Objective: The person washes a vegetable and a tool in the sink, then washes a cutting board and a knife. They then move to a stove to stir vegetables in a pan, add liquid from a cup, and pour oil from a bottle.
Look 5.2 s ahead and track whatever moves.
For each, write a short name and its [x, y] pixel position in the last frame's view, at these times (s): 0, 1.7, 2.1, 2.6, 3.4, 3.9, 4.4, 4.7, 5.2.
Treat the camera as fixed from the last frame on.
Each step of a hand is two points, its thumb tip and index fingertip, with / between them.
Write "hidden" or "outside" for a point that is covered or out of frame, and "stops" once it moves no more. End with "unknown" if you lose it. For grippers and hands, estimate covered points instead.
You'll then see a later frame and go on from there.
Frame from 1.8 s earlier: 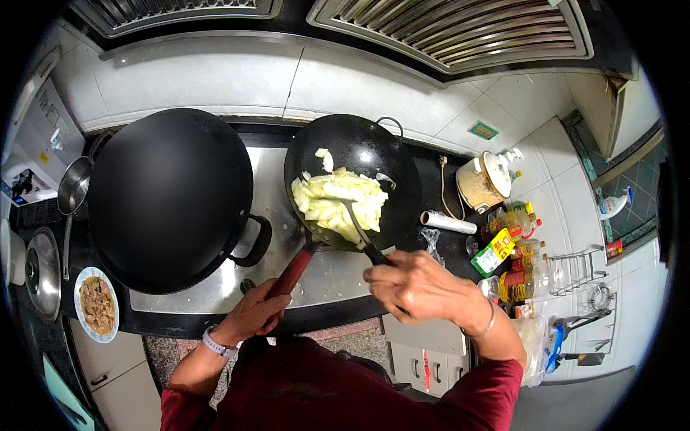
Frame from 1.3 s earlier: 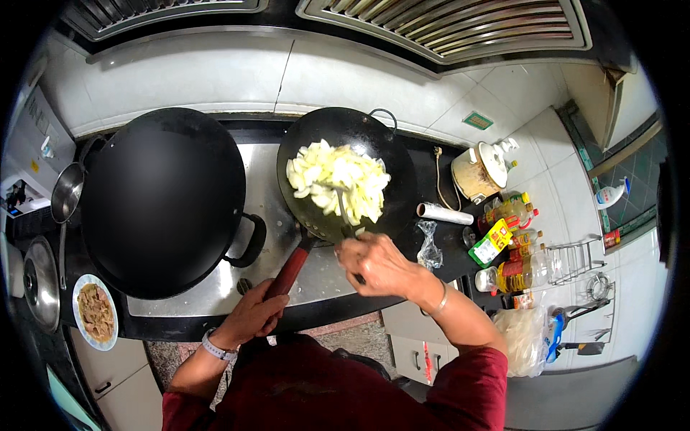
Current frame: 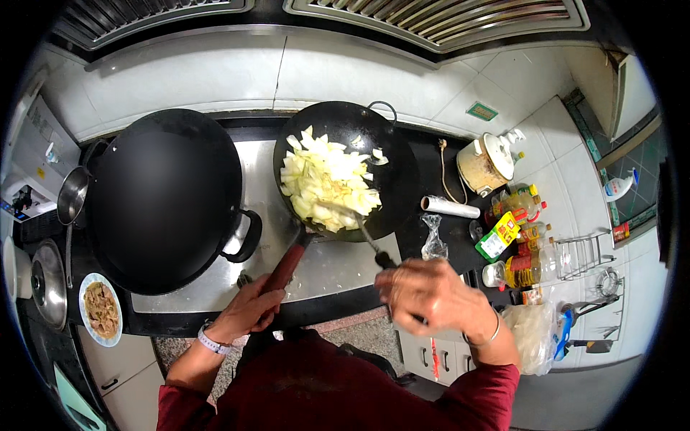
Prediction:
metal spatula with black handle: [367, 235] [372, 207] [399, 201] [410, 204] stops
chopped onion pieces: [327, 181] [345, 178] stops
left hand: [284, 296]/[283, 293] [270, 295]/[269, 281] [301, 281]/[301, 264] [296, 277]/[294, 268] [296, 274]/[291, 268] [298, 276]/[292, 266] [298, 272]/[294, 262] stops
right hand: [399, 300]/[404, 300] [429, 198]/[419, 198] [452, 195]/[444, 190] [462, 198]/[455, 193] [464, 197]/[454, 191] [464, 194]/[458, 187] [460, 196]/[453, 190] stops

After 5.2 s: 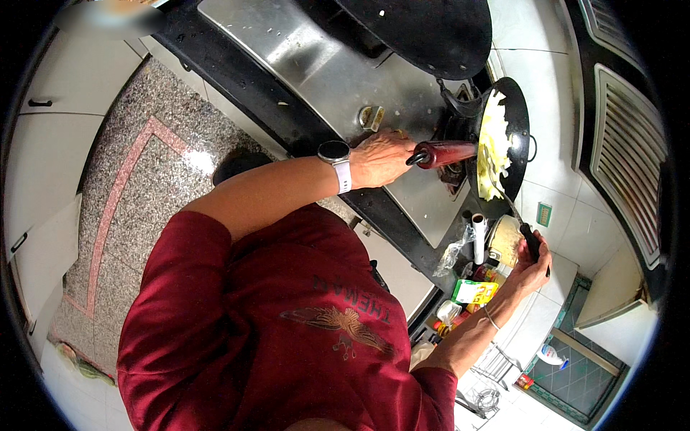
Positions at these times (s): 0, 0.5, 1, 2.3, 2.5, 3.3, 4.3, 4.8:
metal spatula with black handle: [514, 210] [515, 211] [520, 197] [484, 175] stops
metal stove knob: hidden hidden hidden [378, 152] [379, 148] [364, 118] [353, 114] [358, 120]
small black lighter: hidden hidden hidden [446, 338] [446, 338] [423, 333] hidden hidden
left hand: [402, 165]/[406, 158] [404, 168]/[404, 161] [406, 165]/[409, 158] [367, 155]/[386, 142] [369, 150]/[388, 141] [376, 116]/[358, 108] [376, 115]/[352, 93] [375, 117]/[358, 104]
right hand: [545, 244]/[539, 235] [547, 244]/[542, 234] [557, 231]/[551, 224] [447, 243]/[459, 230] [432, 273]/[434, 265] [409, 330]/[411, 332] [465, 187]/[446, 183] [457, 171]/[452, 167]

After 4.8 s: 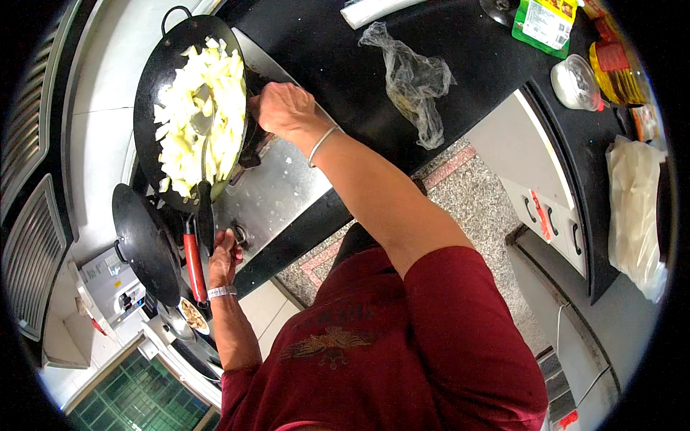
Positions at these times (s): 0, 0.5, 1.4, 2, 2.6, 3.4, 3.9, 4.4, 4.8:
small black lighter: hidden hidden hidden hidden hidden hidden [560, 102] [587, 148] [600, 161]
right hand: [264, 105]/[267, 106] [269, 107]/[270, 107] [264, 102]/[265, 103] [283, 96]/[285, 99] [265, 100]/[270, 105] [278, 91]/[288, 98] [540, 106]/[543, 99] [581, 149]/[590, 143] [592, 147]/[597, 134]

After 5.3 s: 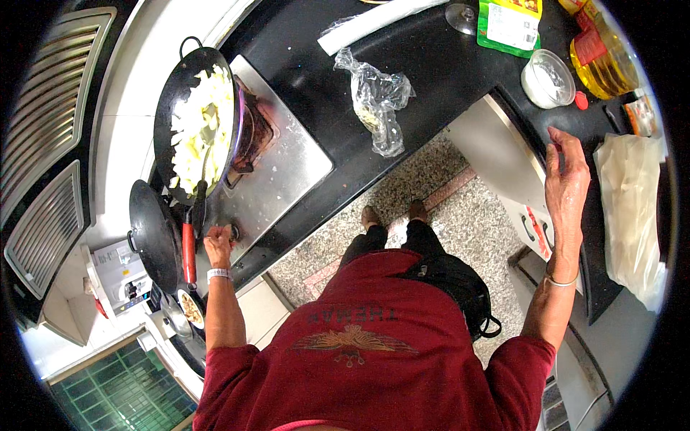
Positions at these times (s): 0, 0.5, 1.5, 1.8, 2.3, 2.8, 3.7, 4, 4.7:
metal spatula with black handle: [204, 172] [204, 172] [205, 173] [185, 136] [192, 145] [211, 133] [201, 123] [178, 108] [179, 128]
chopped onion pieces: [203, 130] [203, 130] [203, 130] [204, 143] [193, 149] [204, 131] [201, 129] [194, 129] [209, 134]
left hand: [227, 226]/[228, 233] [226, 225]/[226, 233] [225, 278]/[234, 282] [211, 280]/[222, 279] [206, 266]/[216, 251] [209, 265]/[217, 250] stops
right hand: [555, 147]/[554, 131] [550, 153]/[548, 140] [217, 224]/[203, 215] [169, 167]/[163, 159] [107, 137]/[123, 141] [151, 122]/[165, 127] [130, 124]/[147, 124] [120, 120]/[135, 117] [139, 139]/[147, 144]

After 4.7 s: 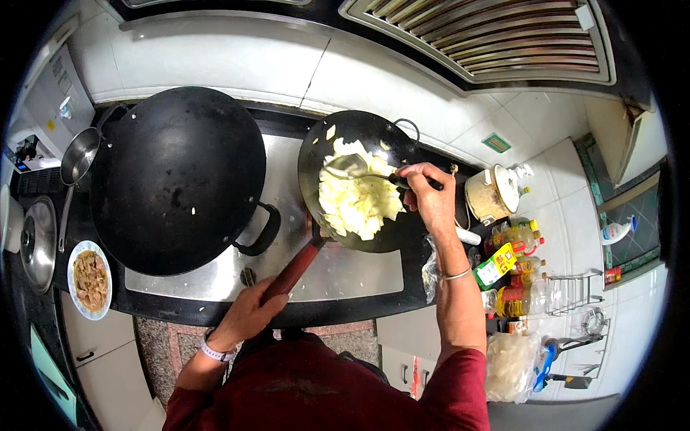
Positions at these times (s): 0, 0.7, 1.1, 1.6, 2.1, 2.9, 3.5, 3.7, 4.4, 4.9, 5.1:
metal spatula with black handle: [383, 178] [390, 199] [389, 222] [400, 223] [375, 175] [388, 215] [408, 227] [399, 196] [409, 234] [390, 245] [405, 224]
left hand: [285, 300]/[286, 287] [284, 299]/[283, 287] [284, 299]/[284, 286] [286, 298]/[284, 287] [285, 300]/[283, 285] [283, 297]/[282, 291] [274, 294]/[274, 292] [278, 294]/[276, 293] [264, 286]/[266, 282] [245, 288]/[249, 272] [228, 291]/[234, 276]
right hand: [417, 173]/[406, 176] [412, 212]/[407, 208] [416, 244]/[413, 242] [426, 238]/[422, 238] [406, 190]/[398, 187] [411, 230]/[405, 229] [426, 230]/[420, 229] [418, 208]/[412, 206] [442, 243]/[433, 242] [414, 273]/[409, 267] [414, 282]/[417, 271]

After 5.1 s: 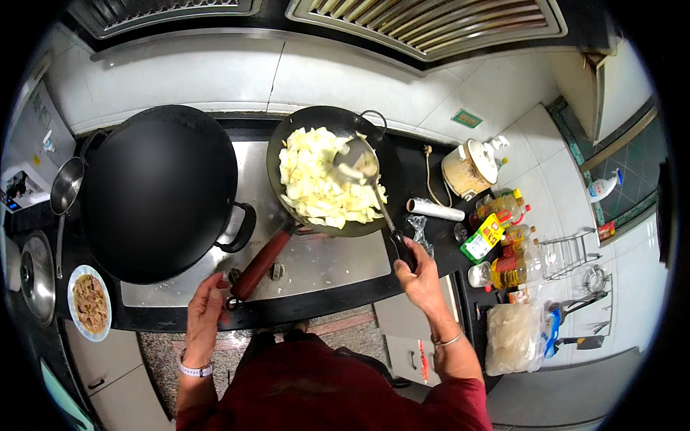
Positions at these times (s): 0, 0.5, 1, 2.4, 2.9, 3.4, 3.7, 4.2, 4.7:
metal spatula with black handle: [382, 207] [389, 200] [374, 212] [221, 318] [189, 304] [184, 306] [181, 307] [196, 313] [196, 313]
left hand: [218, 290]/[222, 276] [211, 303]/[216, 294] [217, 306]/[223, 299] [236, 379]/[232, 374] [210, 375]/[209, 370] [207, 360]/[208, 358] [212, 357]/[212, 355] [248, 349]/[246, 347] [336, 344]/[332, 339]
right hand: [399, 262]/[400, 252] [392, 258]/[394, 262] [390, 262]/[398, 266] [274, 331]/[277, 320] [232, 315]/[238, 307] [223, 320]/[225, 304] [221, 325]/[224, 302] [323, 329]/[322, 322] [474, 295]/[471, 297]

